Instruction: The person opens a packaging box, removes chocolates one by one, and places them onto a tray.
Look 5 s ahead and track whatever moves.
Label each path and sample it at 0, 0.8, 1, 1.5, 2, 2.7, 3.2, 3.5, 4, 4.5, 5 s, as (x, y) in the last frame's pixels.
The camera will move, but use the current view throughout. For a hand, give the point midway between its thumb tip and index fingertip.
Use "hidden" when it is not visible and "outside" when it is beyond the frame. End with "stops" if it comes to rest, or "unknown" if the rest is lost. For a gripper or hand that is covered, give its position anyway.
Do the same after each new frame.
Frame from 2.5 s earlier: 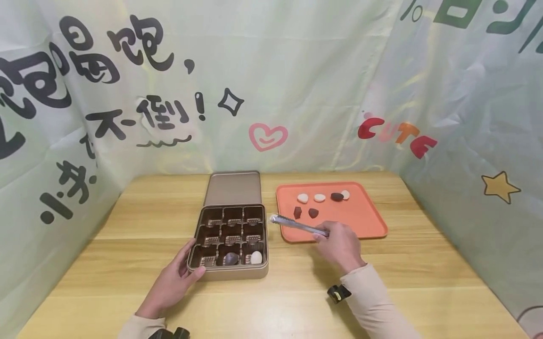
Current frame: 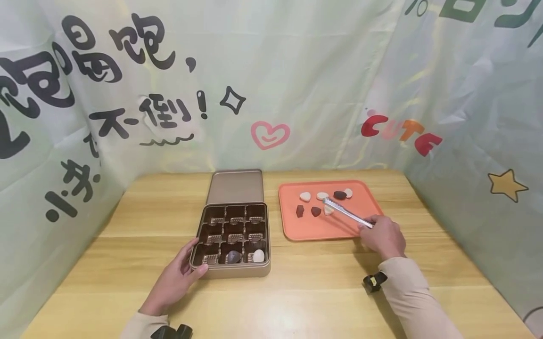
metal tongs: (350, 215) (318, 218) (312, 220) (297, 221) (279, 226) (258, 241) (248, 243) (246, 241) (244, 247) (239, 248) (243, 242)
right hand: (366, 227) (335, 227) (329, 227) (314, 228) (295, 231) (275, 242) (267, 243) (263, 239) (261, 236) (256, 236) (263, 232)

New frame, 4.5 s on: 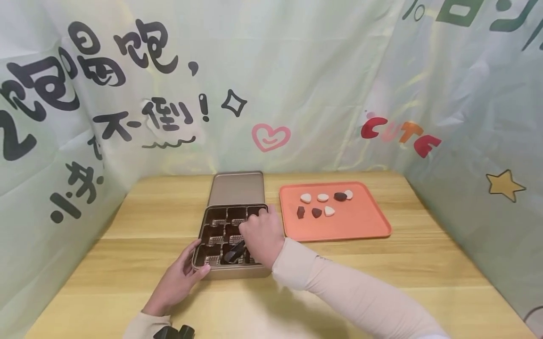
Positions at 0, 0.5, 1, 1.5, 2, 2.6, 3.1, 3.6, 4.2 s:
metal tongs: (240, 249) (245, 242) (247, 233) (256, 226) (275, 220) (298, 215) (321, 212) (336, 210) (349, 206)
dark round chocolate: (229, 257) (229, 253) (227, 244) (235, 237) (252, 228) (276, 221) (299, 217) (314, 213) (329, 208)
right hand: (257, 237) (264, 232) (267, 228) (275, 223) (292, 222) (318, 219) (340, 218) (355, 217) (368, 213)

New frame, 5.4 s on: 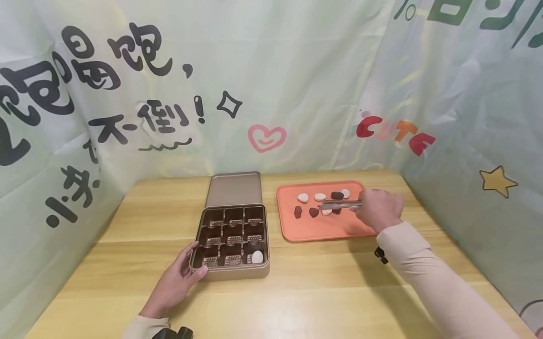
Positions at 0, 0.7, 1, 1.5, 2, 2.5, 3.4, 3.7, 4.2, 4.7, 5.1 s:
metal tongs: (346, 203) (310, 216) (301, 223) (283, 235) (270, 241) (261, 250) (266, 238) (266, 236) (265, 232) (288, 219) (312, 213)
white oval chocolate: (257, 257) (257, 257) (257, 257) (257, 257) (257, 257) (250, 257) (250, 250) (249, 248) (246, 244) (265, 227) (289, 219)
right hand: (362, 213) (326, 221) (316, 226) (299, 236) (288, 237) (279, 234) (286, 228) (285, 230) (284, 227) (307, 217) (329, 218)

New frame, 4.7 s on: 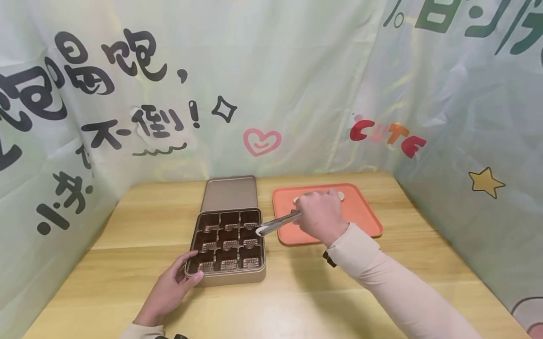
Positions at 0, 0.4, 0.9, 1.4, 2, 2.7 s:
metal tongs: (283, 221) (307, 216) (330, 210) (346, 209) (356, 205) (366, 201)
white oval chocolate: (260, 231) (285, 222) (307, 215) (323, 211) (336, 206) (346, 209)
right hand: (302, 220) (324, 220) (349, 217) (363, 217) (375, 213) (385, 210)

